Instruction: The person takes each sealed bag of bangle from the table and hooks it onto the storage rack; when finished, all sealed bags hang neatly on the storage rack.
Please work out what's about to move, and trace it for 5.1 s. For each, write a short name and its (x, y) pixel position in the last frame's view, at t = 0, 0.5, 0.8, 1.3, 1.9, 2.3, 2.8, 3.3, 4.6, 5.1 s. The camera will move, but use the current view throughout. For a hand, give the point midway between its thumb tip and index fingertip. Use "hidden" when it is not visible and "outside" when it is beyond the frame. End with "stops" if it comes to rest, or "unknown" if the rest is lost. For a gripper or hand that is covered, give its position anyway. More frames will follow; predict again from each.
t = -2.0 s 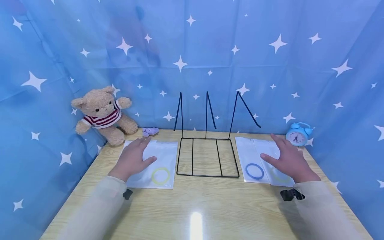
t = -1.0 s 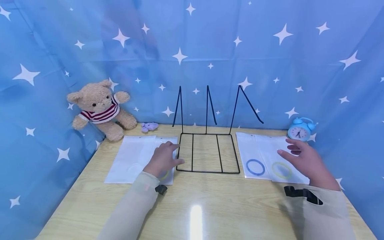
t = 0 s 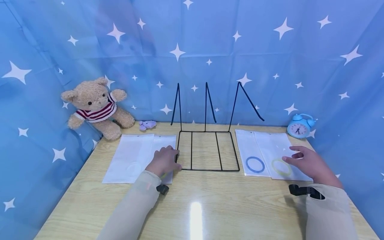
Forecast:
sealed bag with yellow bangle: (277, 155) (277, 155) (277, 155) (278, 156) (278, 154) (278, 155) (270, 144) (266, 136) (270, 144) (274, 148)
right hand: (293, 153) (298, 158) (301, 162) (306, 167) (305, 165) (303, 163) (300, 152) (294, 143) (300, 147) (302, 151)

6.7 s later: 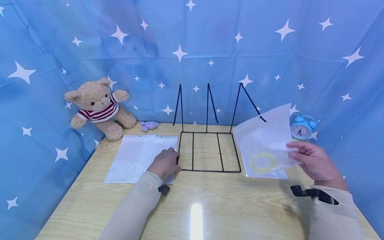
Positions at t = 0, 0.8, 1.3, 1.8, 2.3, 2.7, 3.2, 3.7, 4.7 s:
sealed bag with yellow bangle: (266, 142) (263, 139) (262, 137) (259, 135) (258, 135) (258, 134) (258, 131) (256, 129) (254, 124)
right hand: (294, 150) (291, 148) (289, 147) (285, 147) (284, 146) (283, 145) (283, 144) stops

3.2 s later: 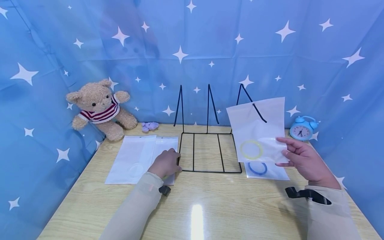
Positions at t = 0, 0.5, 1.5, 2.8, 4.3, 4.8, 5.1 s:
sealed bag with yellow bangle: (258, 132) (257, 130) (254, 125) (254, 119) (242, 111) stops
right hand: (284, 145) (283, 145) (282, 144) (281, 142) (282, 139) (276, 147) (277, 154)

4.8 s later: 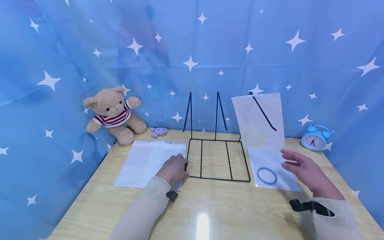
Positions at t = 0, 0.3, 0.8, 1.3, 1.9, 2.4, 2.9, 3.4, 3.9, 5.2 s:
right hand: (286, 156) (287, 164) (288, 172) (289, 174) (291, 176) (292, 176) (292, 176) (292, 175) (294, 175) (288, 175)

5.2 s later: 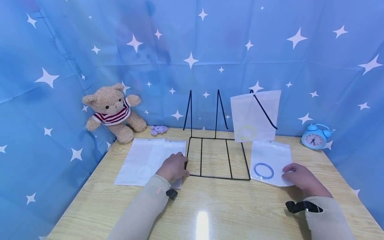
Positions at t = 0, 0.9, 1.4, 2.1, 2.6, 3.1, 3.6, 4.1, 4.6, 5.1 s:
sealed bag with blue bangle: (272, 162) (285, 146) (300, 137) (317, 131) (314, 130) (296, 132) (281, 135) (262, 142) (250, 147) (246, 149)
right hand: (288, 173) (303, 159) (313, 154) (320, 153) (316, 151) (305, 149) (300, 150) (286, 154) (277, 159) (275, 161)

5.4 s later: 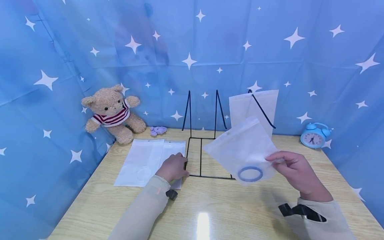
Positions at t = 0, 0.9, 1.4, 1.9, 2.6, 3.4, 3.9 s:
sealed bag with blue bangle: (244, 150) (242, 146) (239, 144) (238, 145) (236, 140) (233, 135) (232, 128)
right hand: (274, 161) (270, 160) (266, 159) (265, 161) (264, 160) (261, 159) (261, 156)

